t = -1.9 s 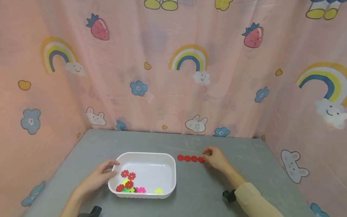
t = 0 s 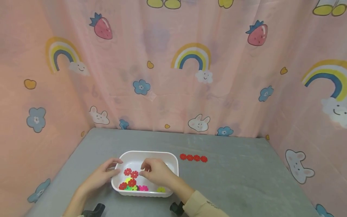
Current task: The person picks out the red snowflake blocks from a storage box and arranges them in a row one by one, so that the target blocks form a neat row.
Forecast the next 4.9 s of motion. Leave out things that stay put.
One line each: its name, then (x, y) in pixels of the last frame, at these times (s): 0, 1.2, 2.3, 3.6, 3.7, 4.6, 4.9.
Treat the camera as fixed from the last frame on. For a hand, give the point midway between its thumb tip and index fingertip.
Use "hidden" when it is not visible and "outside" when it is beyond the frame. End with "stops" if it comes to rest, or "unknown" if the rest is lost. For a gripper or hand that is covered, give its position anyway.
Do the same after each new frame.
red snowflake block: (132, 183) (132, 182) (133, 181) (145, 175) (148, 174) (187, 158) (199, 157)
right hand: (146, 172) (138, 183) (140, 179) (153, 173) (155, 172) (194, 156) (206, 156)

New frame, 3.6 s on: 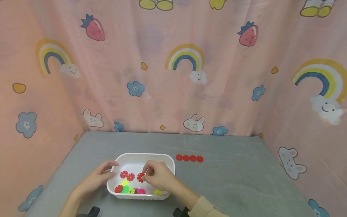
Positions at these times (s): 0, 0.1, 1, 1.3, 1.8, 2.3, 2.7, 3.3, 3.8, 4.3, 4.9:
red snowflake block: (141, 177) (143, 176) (183, 158) (195, 157) (205, 156) (206, 158) stops
right hand: (149, 175) (151, 174) (190, 157) (202, 156) (212, 154) (213, 157) (213, 158) (209, 152) (187, 152) (165, 159) (141, 172)

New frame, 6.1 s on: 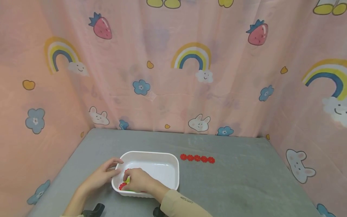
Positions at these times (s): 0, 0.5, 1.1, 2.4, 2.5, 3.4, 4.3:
red snowflake block: (123, 186) (125, 185) (132, 177) (178, 162) (181, 162) (210, 162) (219, 161)
right hand: (129, 185) (132, 184) (140, 176) (185, 160) (188, 160) (215, 158) (224, 157)

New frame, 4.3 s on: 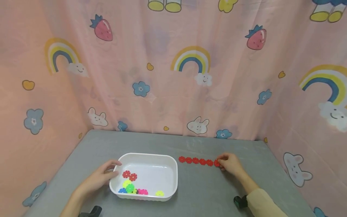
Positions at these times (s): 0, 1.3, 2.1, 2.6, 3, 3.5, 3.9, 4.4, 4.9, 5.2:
right hand: (222, 160) (209, 155) (175, 160) (160, 165) (148, 168) (141, 172) (140, 176) (140, 179) (142, 179) (143, 178)

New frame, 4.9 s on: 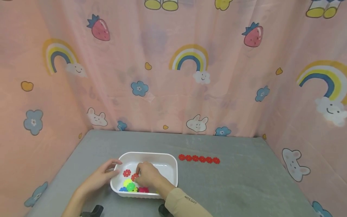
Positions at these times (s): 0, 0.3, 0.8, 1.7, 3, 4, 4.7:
red snowflake block: (134, 177) (135, 176) (136, 173) (147, 172) (191, 164) (218, 156) (223, 160)
right hand: (142, 177) (143, 176) (143, 173) (154, 172) (198, 164) (224, 154) (229, 158)

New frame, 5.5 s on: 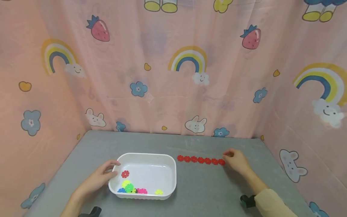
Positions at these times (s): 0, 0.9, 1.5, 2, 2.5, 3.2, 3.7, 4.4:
right hand: (227, 155) (190, 150) (169, 150) (155, 149) (143, 153) (134, 161) (132, 170) (132, 174)

